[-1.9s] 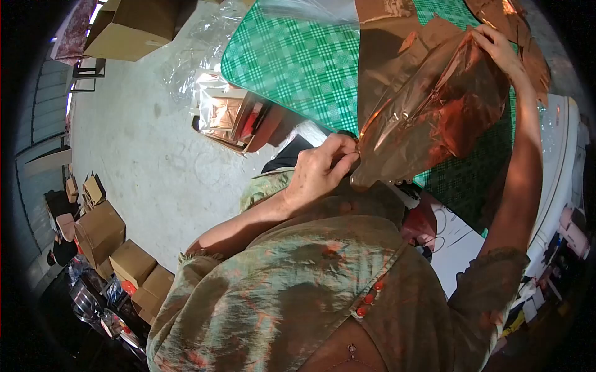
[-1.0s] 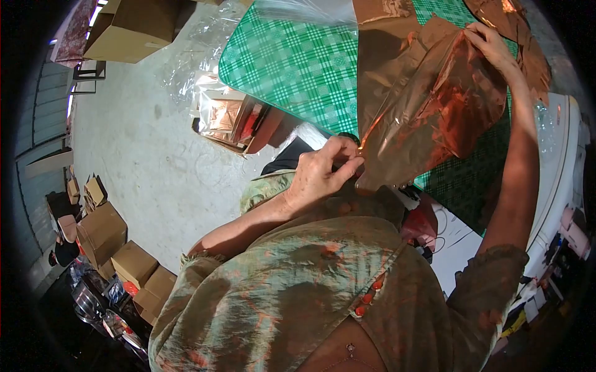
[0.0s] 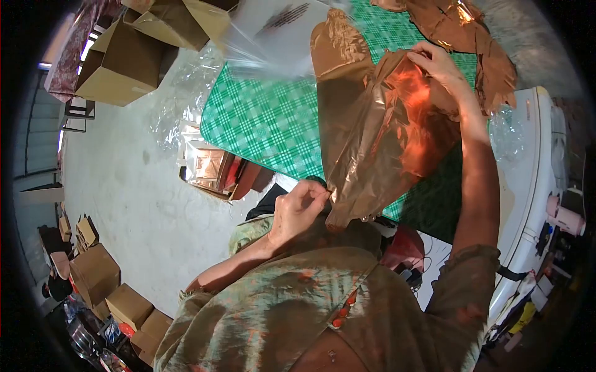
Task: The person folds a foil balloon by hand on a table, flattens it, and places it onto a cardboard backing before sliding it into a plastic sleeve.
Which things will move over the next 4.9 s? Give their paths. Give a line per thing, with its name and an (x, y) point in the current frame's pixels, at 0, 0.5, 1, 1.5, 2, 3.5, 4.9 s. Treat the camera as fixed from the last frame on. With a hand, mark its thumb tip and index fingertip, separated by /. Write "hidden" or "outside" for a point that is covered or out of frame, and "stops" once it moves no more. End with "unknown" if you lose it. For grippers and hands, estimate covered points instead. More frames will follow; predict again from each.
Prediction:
left hand: (325, 195)/(319, 190) (324, 196)/(319, 190) (324, 196)/(320, 189) (324, 196)/(320, 190) (324, 196)/(320, 190) (324, 195)/(321, 189) (395, 96)/(374, 64)
right hand: (408, 53)/(411, 56) (399, 53)/(405, 54) (392, 54)/(403, 44) (389, 53)/(401, 43) (394, 80)/(400, 67) (371, 108)/(383, 76) (377, 109)/(382, 78)

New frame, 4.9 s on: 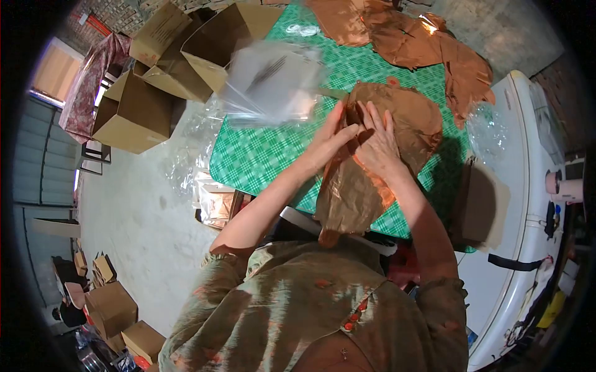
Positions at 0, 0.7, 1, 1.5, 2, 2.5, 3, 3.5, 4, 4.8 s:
left hand: (355, 123)/(341, 100) (353, 111)/(355, 94) (338, 99)/(345, 93) (349, 121)/(356, 101) (353, 129)/(361, 108) (360, 128)/(364, 103) (363, 130)/(361, 110) (365, 129)/(366, 107) stops
right hand: (353, 138)/(353, 110) (356, 139)/(359, 110) (355, 139)/(360, 117) (359, 138)/(363, 111) (359, 134)/(364, 105) (361, 131)/(367, 101) (365, 125)/(383, 95) (382, 123)/(387, 95) (375, 125)/(386, 101) (359, 102)/(360, 81)

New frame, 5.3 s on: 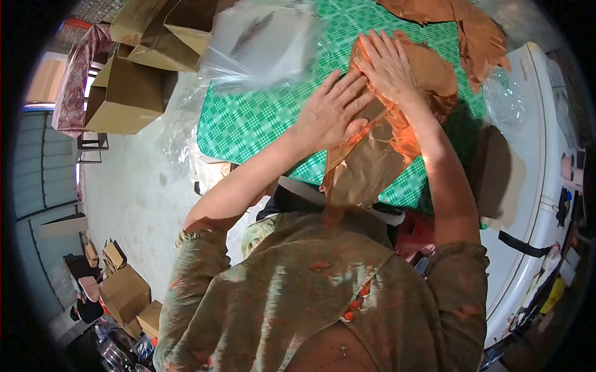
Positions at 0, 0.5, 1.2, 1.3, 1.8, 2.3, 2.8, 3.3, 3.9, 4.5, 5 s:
right hand: (357, 59)/(362, 32) (355, 62)/(361, 33) (353, 62)/(361, 33) (353, 62)/(361, 33) (354, 62)/(361, 32) (354, 61)/(362, 34) (360, 59)/(365, 31) (366, 55)/(371, 30) (364, 56)/(369, 31) (364, 57)/(369, 32) (339, 55)/(345, 33)

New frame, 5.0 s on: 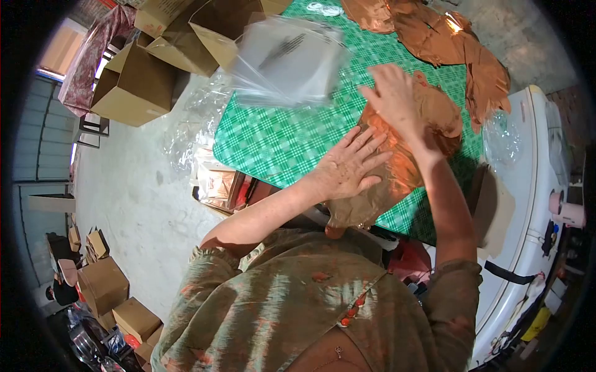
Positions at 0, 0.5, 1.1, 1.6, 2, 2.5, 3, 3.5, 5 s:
copper foil balloon: (386, 145) (388, 150) (387, 151) (395, 154) (396, 154) (392, 152) (393, 151) (393, 152) (386, 149)
left hand: (380, 180)/(390, 150) (380, 179)/(388, 149) (379, 180)/(387, 151) (379, 180)/(392, 149) (374, 180)/(384, 150) (379, 182)/(393, 146) (409, 142)/(418, 109) (404, 141)/(406, 107) unknown
right hand: (360, 88)/(368, 67) (362, 103)/(360, 98) (389, 159)/(389, 157) (404, 250)/(407, 240) (372, 150)/(374, 121) (393, 128)/(401, 104) (396, 133)/(398, 109) (399, 126)/(404, 106) (451, 138)/(467, 133)

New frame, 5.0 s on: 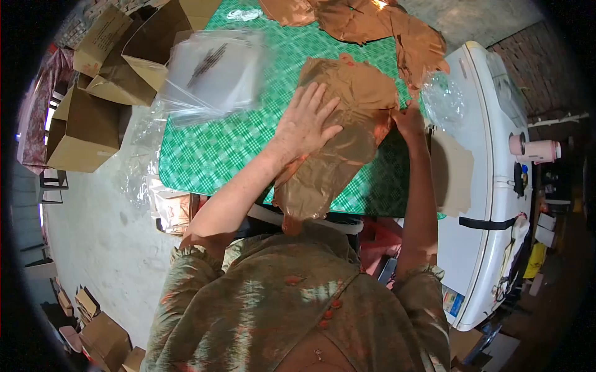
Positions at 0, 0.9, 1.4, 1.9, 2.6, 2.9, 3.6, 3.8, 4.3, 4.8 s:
copper foil balloon: (328, 136) (322, 136) (319, 140) (317, 140) stops
right hand: (391, 109)/(407, 101) (374, 71)/(371, 77) (372, 108)/(375, 99) (344, 134)/(351, 110) (330, 148)/(340, 119) (326, 152)/(337, 121) (326, 151)/(334, 124) (326, 151)/(333, 126) (325, 151)/(327, 131) (325, 151)/(326, 130)

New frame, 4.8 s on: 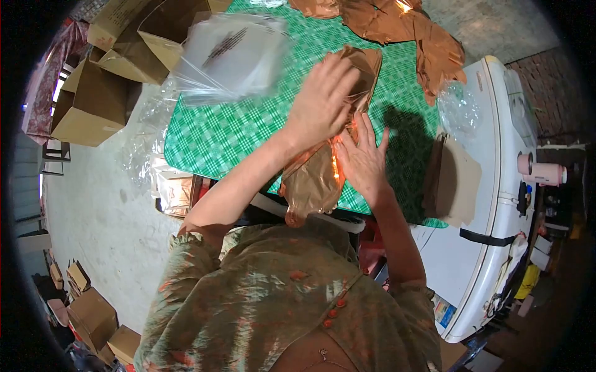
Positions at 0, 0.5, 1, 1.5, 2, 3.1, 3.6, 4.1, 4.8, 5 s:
left hand: (355, 110)/(359, 71) (348, 134)/(351, 101) (346, 134)/(349, 104) (345, 134)/(352, 104) (345, 134)/(354, 108) stops
right hand: (336, 146)/(340, 125) (336, 147)/(343, 120) (357, 129)/(369, 103) (358, 123)/(369, 97) (359, 111)/(373, 87) (362, 68)/(370, 52) (347, 68)/(346, 48) (324, 70)/(322, 45) (311, 65)/(316, 35) (313, 58)/(318, 29)

